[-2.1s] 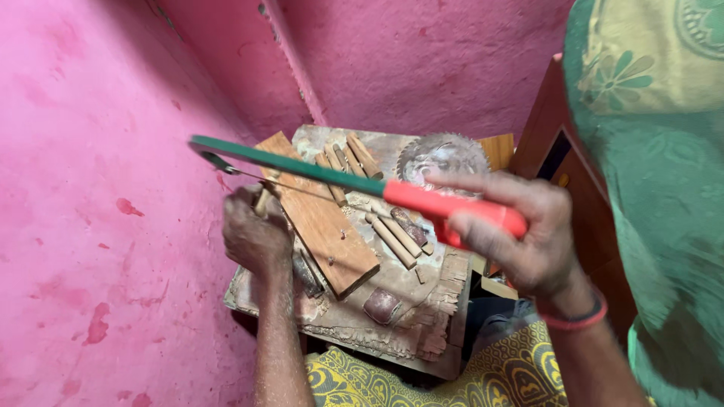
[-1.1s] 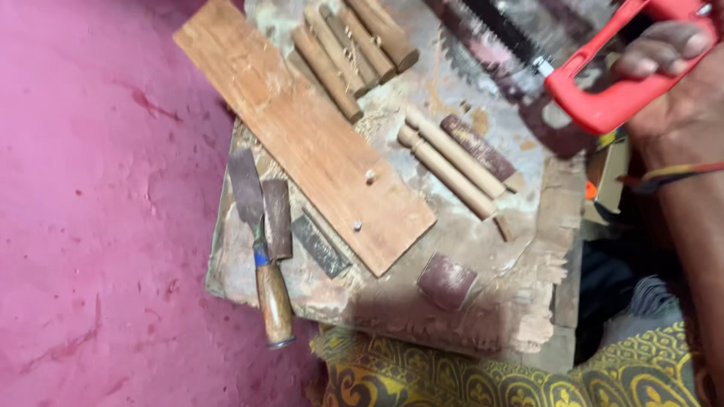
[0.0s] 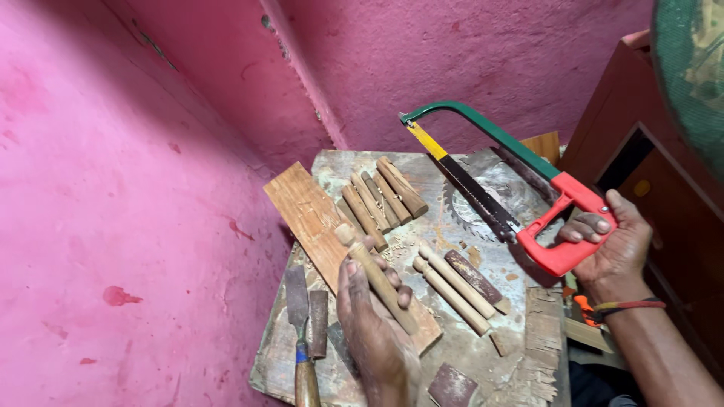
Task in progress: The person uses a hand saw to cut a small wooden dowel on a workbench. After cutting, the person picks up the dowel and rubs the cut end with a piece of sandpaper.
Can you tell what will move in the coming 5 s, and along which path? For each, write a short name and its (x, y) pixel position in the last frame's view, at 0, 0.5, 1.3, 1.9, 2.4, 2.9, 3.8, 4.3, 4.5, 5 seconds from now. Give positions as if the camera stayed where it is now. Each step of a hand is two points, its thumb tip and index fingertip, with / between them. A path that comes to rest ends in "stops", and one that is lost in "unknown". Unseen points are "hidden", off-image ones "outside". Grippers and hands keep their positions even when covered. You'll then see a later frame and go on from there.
hacksaw with green frame and red handle: (534, 162) (532, 163) (531, 169) (532, 172) (528, 170) (517, 190) stops
pale wooden dowel with carved head: (377, 278) (385, 278) (388, 280) (382, 287) (376, 293) (359, 278) (376, 292) (377, 339) (364, 360) (353, 369)
left hand: (350, 266)/(368, 241) (367, 267)/(371, 252) (374, 262)/(374, 252) (349, 263)/(378, 248) (351, 263)/(370, 263) (325, 255)/(338, 260) (329, 278)/(364, 263) (357, 355)/(350, 296) (349, 384)/(343, 325) (314, 385)/(342, 339)
right hand: (613, 192)/(607, 207) (612, 194)/(606, 210) (601, 198)/(597, 214) (601, 208)/(596, 212) (603, 210)/(597, 213) (415, 264)/(415, 246) (404, 312)/(413, 332) (433, 367)/(411, 357) (427, 388)/(407, 380) (406, 402)/(390, 392)

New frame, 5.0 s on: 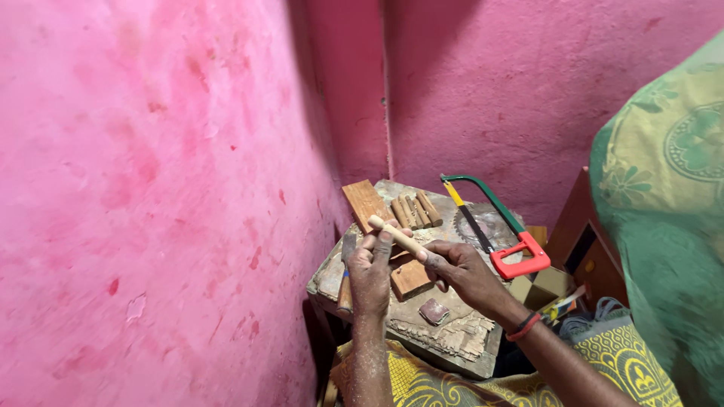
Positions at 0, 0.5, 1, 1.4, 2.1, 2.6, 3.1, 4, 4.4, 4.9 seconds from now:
pale wooden dowel with carved head: (400, 237) (412, 231) (417, 230) (419, 233) (404, 235) (395, 236) (403, 225) (409, 241) stops
rolled maroon sandpaper: (472, 280) (472, 280) (472, 280) (472, 280) (472, 280) (472, 280) (477, 266) (480, 231) (478, 237) (475, 223)
left hand: (384, 233)/(398, 226) (395, 229)/(406, 217) (410, 226)/(408, 211) (411, 223)/(408, 213) (450, 228)/(466, 222) (382, 212)/(392, 214) (393, 213)/(395, 213) (400, 221)/(409, 220) (392, 223)/(401, 220) (396, 224)/(403, 222)
right hand: (422, 254)/(413, 262) (435, 249)/(422, 258) (438, 241)/(423, 262) (438, 232)/(425, 257) (440, 267)/(450, 286) (463, 234)/(469, 236) (469, 253)/(476, 250) (475, 205)/(467, 212) (461, 232)/(482, 247) (467, 209)/(472, 230)

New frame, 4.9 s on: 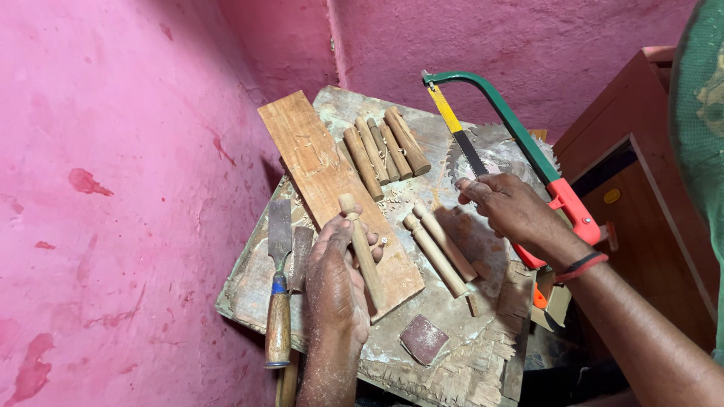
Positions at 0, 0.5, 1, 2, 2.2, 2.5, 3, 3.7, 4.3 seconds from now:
pale wooden dowel with carved head: (363, 251) (396, 251) (393, 241) (397, 244) (396, 241) (399, 242) (406, 243) (402, 241) (411, 247)
rolled maroon sandpaper: (466, 188) (434, 245) (431, 256) (428, 252) (429, 262) (430, 253) (434, 251) (431, 257) (434, 248)
left hand: (344, 224)/(357, 212) (381, 232)/(383, 217) (394, 244)/(387, 225) (401, 245)/(392, 225) (401, 245)/(392, 225) (401, 243)/(393, 225) (408, 244)/(401, 226) stops
right hand: (464, 180)/(466, 209) (427, 220)/(423, 240) (415, 220)/(418, 243) (413, 219)/(422, 247) (414, 220)/(420, 248) (413, 217)/(422, 245) (418, 214)/(422, 238) (421, 215)/(427, 241) (422, 209)/(425, 235)

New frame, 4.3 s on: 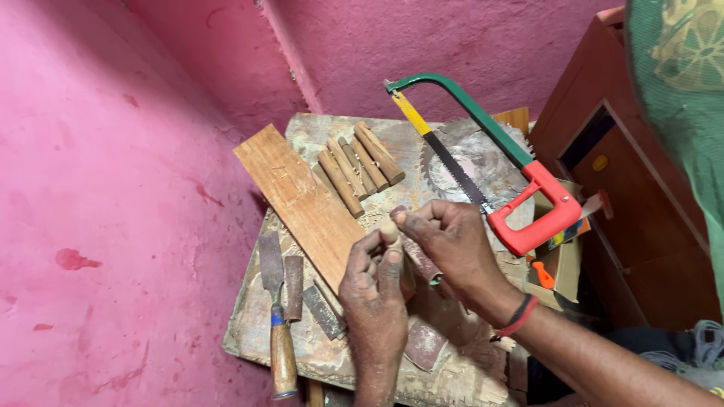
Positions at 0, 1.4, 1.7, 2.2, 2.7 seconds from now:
pale wooden dowel with carved head: (397, 254) (380, 245) (381, 242) (383, 243) (392, 242)
rolled maroon sandpaper: (417, 252) (410, 266) (412, 253) (412, 260) (418, 254)

